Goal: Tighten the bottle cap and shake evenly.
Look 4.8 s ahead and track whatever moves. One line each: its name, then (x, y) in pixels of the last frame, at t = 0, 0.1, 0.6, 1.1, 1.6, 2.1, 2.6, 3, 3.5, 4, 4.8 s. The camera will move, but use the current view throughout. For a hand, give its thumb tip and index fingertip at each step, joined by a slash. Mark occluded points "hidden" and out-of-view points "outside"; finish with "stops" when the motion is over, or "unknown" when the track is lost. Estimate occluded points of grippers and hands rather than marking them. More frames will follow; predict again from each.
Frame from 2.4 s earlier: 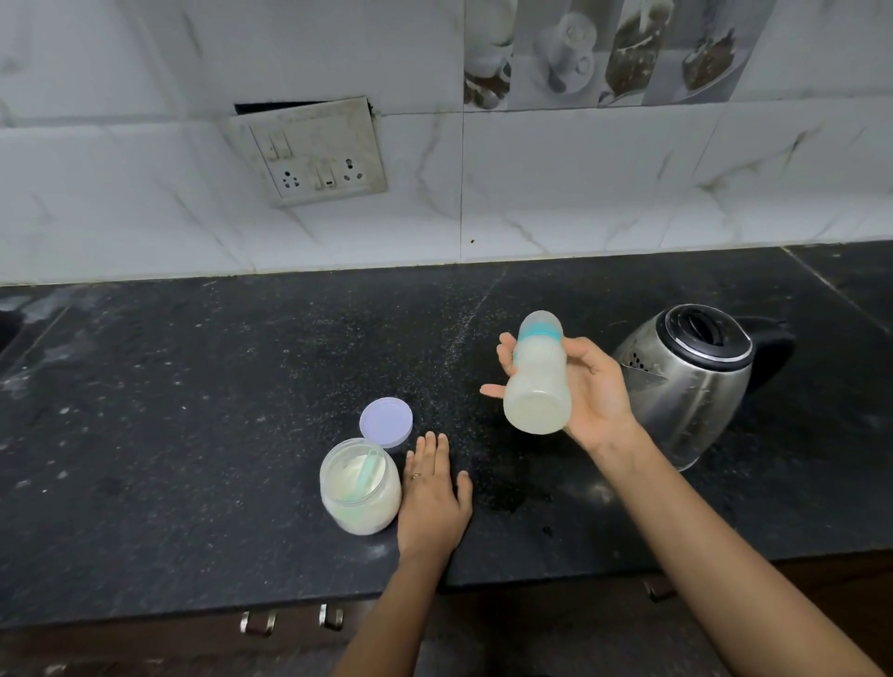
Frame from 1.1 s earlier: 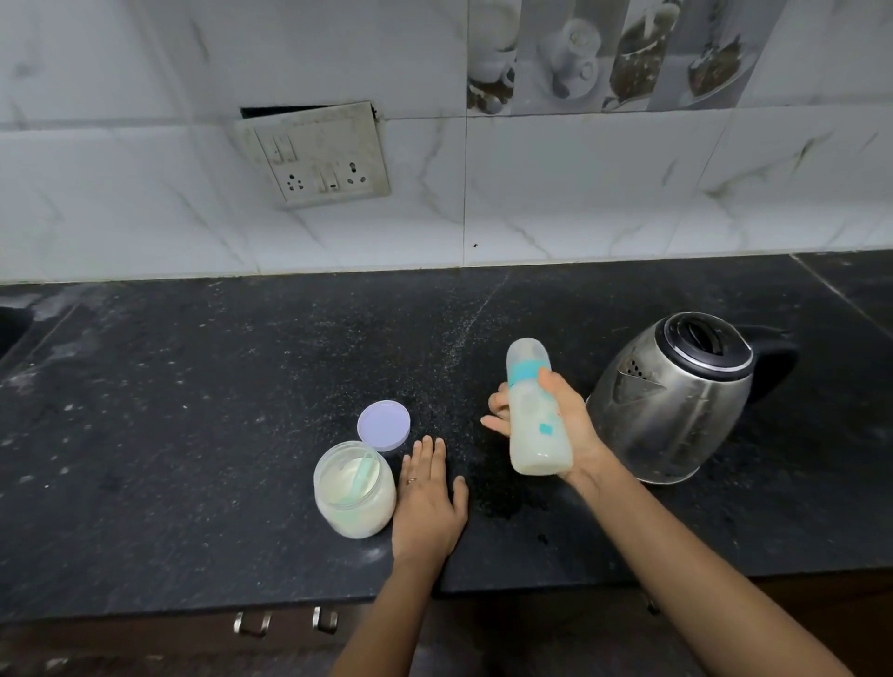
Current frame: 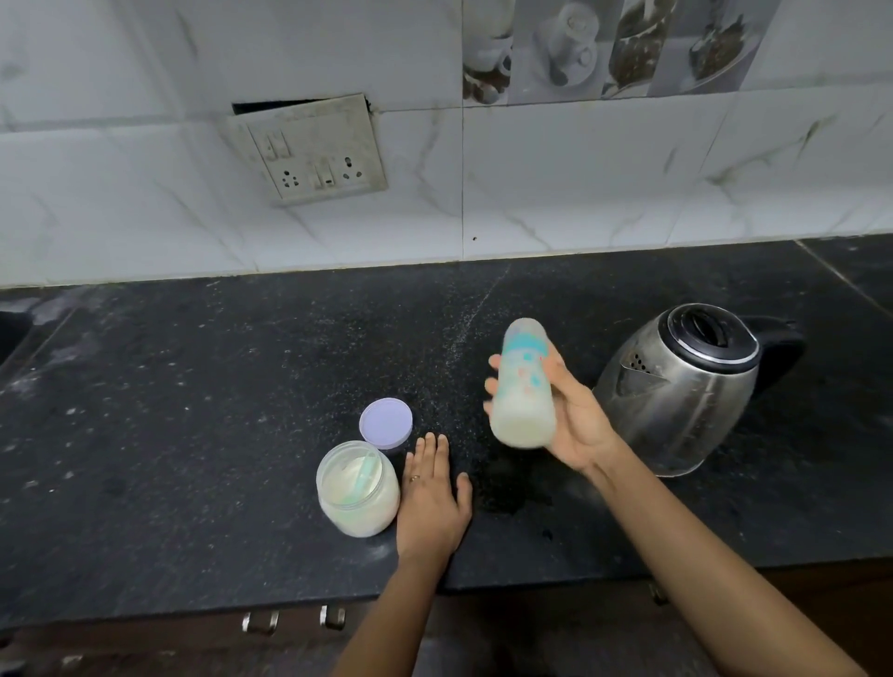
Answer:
baby bottle with teal collar: (523, 387) (532, 404) (518, 405) (533, 391) (540, 387) (527, 379) (516, 405) (529, 449) (520, 403) (520, 402) (520, 378)
right hand: (527, 365)/(501, 336) (528, 371)/(496, 342) (524, 370)/(507, 350) (532, 358)/(501, 338) (548, 356)/(515, 342) (535, 366)/(519, 334) (525, 390)/(508, 348) (514, 405)/(493, 354) (519, 361)/(472, 365) (526, 368)/(488, 358) (536, 343)/(506, 346)

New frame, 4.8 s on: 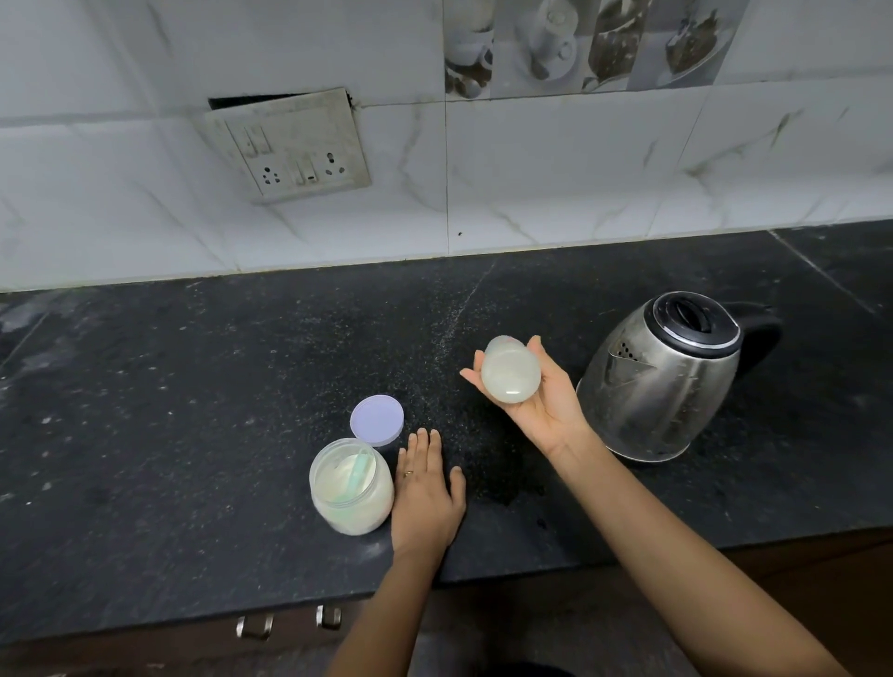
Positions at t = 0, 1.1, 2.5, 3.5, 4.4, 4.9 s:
baby bottle with teal collar: (511, 370) (531, 375) (531, 386) (514, 356) (520, 362) (503, 371)
right hand: (527, 334)/(496, 339) (535, 339)/(486, 338) (532, 348)/(511, 320) (522, 322)/(540, 288) (530, 333)/(579, 292) (514, 336)/(558, 293)

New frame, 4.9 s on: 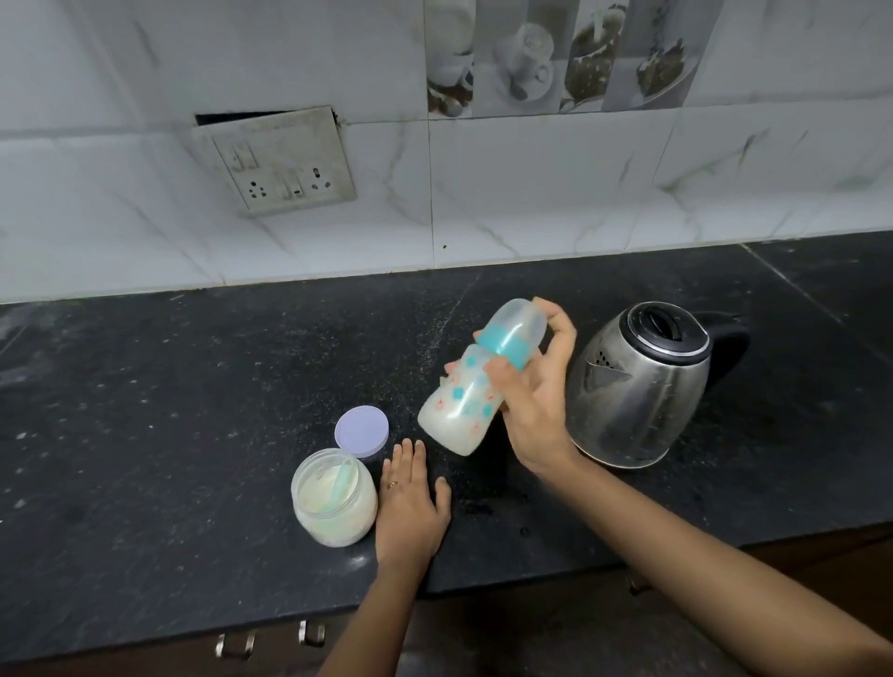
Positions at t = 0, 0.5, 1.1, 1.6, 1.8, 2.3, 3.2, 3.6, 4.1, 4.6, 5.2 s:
baby bottle with teal collar: (481, 378) (475, 382) (488, 380) (475, 396) (472, 396) (487, 396) (502, 366) (507, 397) (508, 377) (504, 389) (512, 389)
right hand: (492, 344)/(534, 303) (488, 349)/(526, 310) (499, 349)/(530, 318) (481, 365)/(504, 336) (480, 360)/(495, 332) (495, 356)/(494, 336) (518, 335)/(498, 329) (498, 355)/(469, 314) (501, 335)/(470, 318) (501, 339)/(457, 352) (503, 342)/(456, 348)

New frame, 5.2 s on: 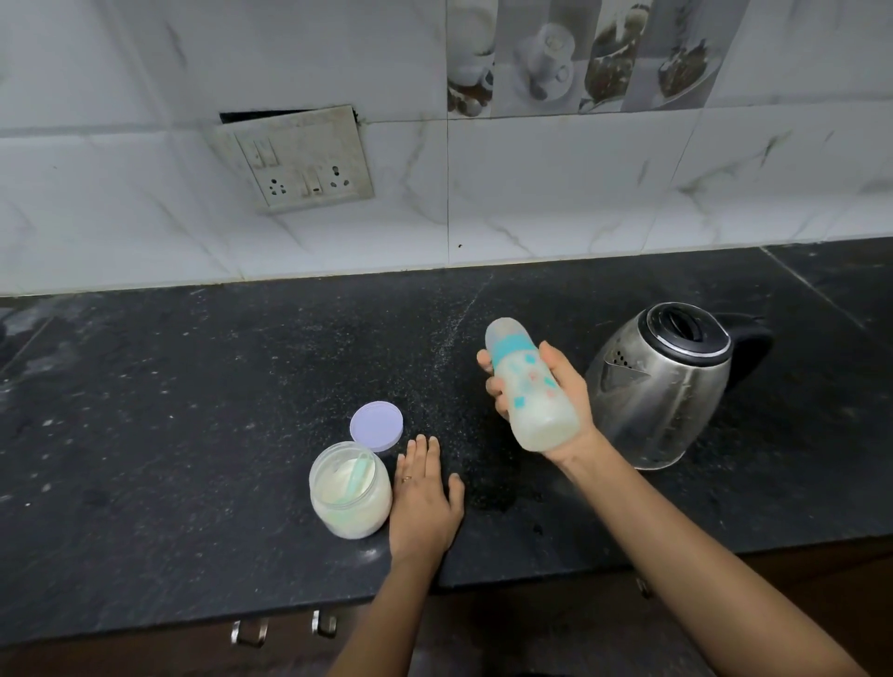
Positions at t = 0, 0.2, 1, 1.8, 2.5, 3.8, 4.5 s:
baby bottle with teal collar: (530, 387) (538, 389) (519, 370) (530, 358) (500, 387) (497, 381) (513, 369)
right hand: (523, 339)/(473, 345) (529, 340)/(478, 353) (533, 331)/(497, 332) (542, 342)/(523, 307) (487, 386)/(515, 300) (484, 376)/(507, 299) (505, 362)/(527, 300)

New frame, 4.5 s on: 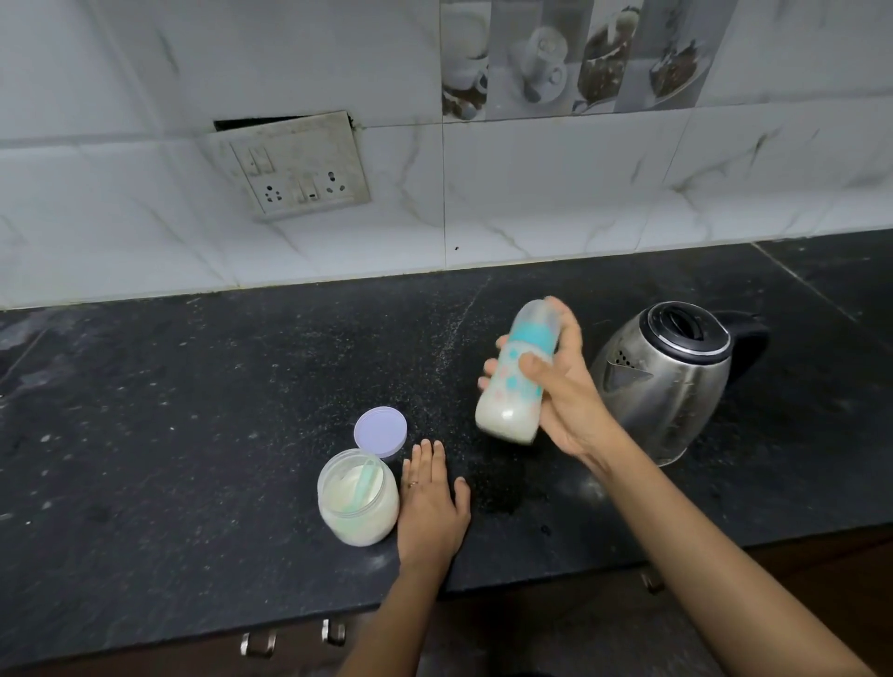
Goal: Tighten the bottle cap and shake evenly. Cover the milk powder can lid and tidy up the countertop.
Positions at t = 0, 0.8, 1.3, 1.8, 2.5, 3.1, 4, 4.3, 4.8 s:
baby bottle with teal collar: (519, 373) (499, 417) (515, 412) (520, 400) (507, 396) (503, 438) stops
clear milk powder jar: (359, 500) (359, 500) (359, 500) (359, 500) (359, 500) (359, 500) (359, 500) (358, 499) (364, 468)
left hand: (457, 475)/(434, 440) (455, 475)/(432, 439) (455, 477)/(434, 441) (456, 476)/(434, 440) (456, 475)/(435, 439) (457, 477)/(434, 441) (434, 532)/(409, 520) (396, 520)/(323, 502) (397, 488)/(340, 439)
right hand: (513, 367)/(530, 303) (501, 405)/(502, 346) (510, 385)/(506, 333) (526, 368)/(525, 346) (502, 400)/(519, 342) (501, 456)/(489, 399) (451, 476)/(444, 432) (383, 462)/(399, 386) (406, 438)/(318, 397)

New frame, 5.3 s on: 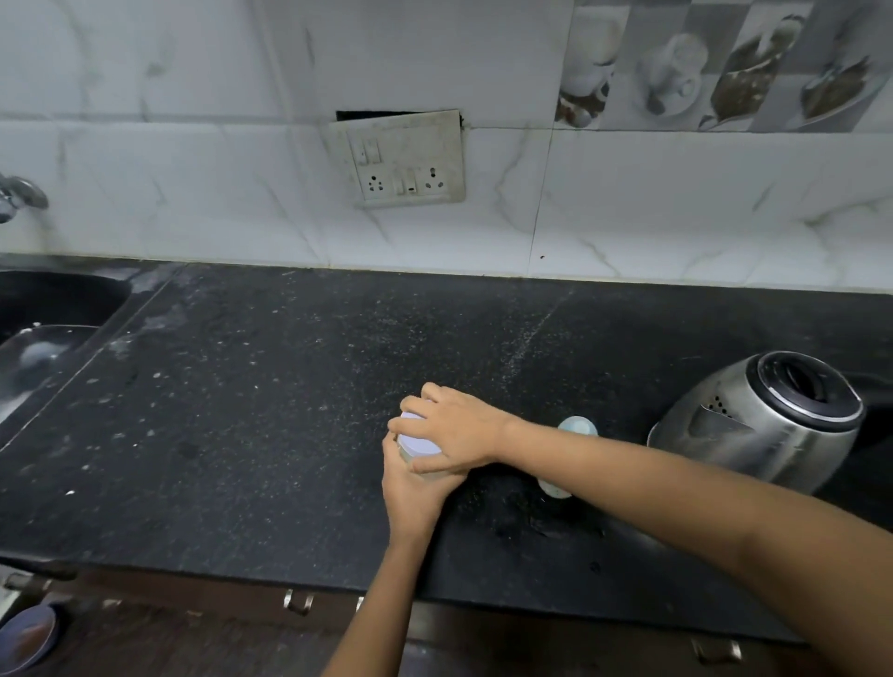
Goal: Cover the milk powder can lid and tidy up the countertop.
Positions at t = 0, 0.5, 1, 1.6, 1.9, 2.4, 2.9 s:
clear milk powder jar: (423, 458) (433, 457) (428, 454) (429, 451) (442, 435) (458, 416) (458, 422)
round lavender lid: (419, 436) (422, 429) (417, 428) (427, 424) (441, 406) (458, 389) (458, 396)
left hand: (472, 465)/(417, 423) (467, 462)/(415, 424) (470, 452)/(412, 422) (463, 481)/(406, 444) (471, 464)/(421, 421) (482, 448)/(440, 402) (481, 455)/(439, 408)
right hand: (408, 459)/(395, 424) (416, 462)/(427, 405) (401, 444)/(403, 403) (554, 514)/(598, 479) (550, 488)/(567, 447) (555, 469)/(560, 425) (554, 466)/(563, 422)

